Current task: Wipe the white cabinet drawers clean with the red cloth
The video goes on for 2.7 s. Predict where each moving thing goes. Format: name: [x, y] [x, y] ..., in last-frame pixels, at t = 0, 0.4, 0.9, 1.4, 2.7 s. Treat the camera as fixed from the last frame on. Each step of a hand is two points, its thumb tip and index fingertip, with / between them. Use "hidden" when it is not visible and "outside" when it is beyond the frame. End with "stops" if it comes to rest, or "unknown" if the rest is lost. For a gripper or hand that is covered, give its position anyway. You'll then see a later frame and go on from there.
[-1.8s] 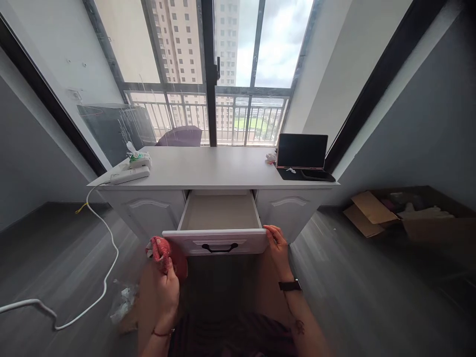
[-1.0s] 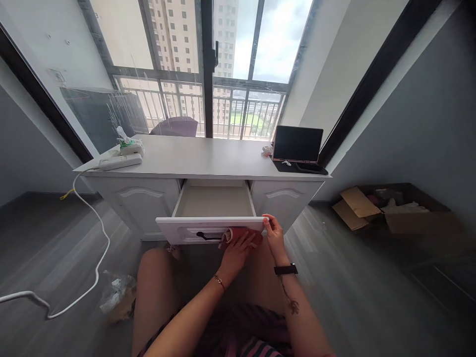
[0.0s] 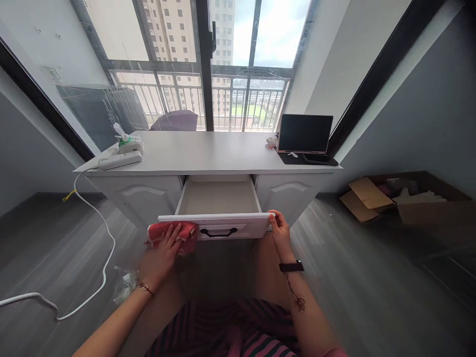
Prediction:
red cloth: [173, 235] [236, 227] [192, 231] [170, 266] [184, 269]
white drawer with black handle: [216, 224] [216, 225] [217, 225] [217, 223] [218, 188]
left hand: [175, 248]/[187, 234] [236, 240]/[249, 231] [195, 244]/[207, 238] [164, 263]/[164, 250] [177, 265]/[173, 254]
right hand: [271, 215]/[268, 213] [271, 215]/[268, 213] [271, 215]/[268, 214] [235, 237]/[235, 231] [221, 195]/[220, 191]

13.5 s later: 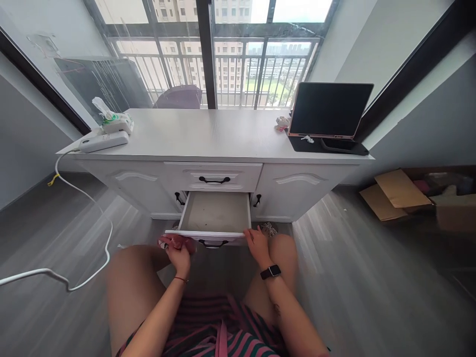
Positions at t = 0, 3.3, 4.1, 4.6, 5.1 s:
red cloth: [178, 243] hidden [195, 259] [204, 251] [190, 249]
white drawer with black handle: [213, 236] [216, 200] stops
right hand: [246, 230]/[242, 235] [251, 209]/[249, 206] [223, 251]/[219, 247] [237, 313]/[239, 299] [242, 232]/[241, 235]

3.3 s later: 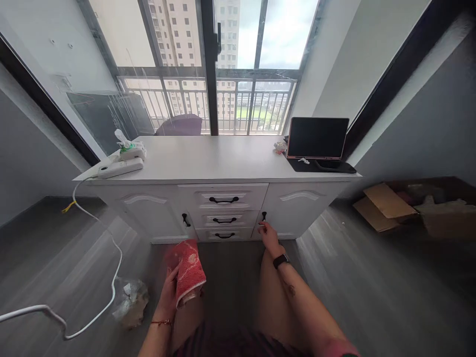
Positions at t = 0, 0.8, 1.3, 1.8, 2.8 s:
red cloth: hidden [214, 283] [220, 273] [205, 273] [186, 280]
right hand: [261, 227]/[258, 223] [241, 272]/[235, 269] [262, 343]/[262, 326] [257, 250]/[255, 254] [227, 209]/[224, 199]

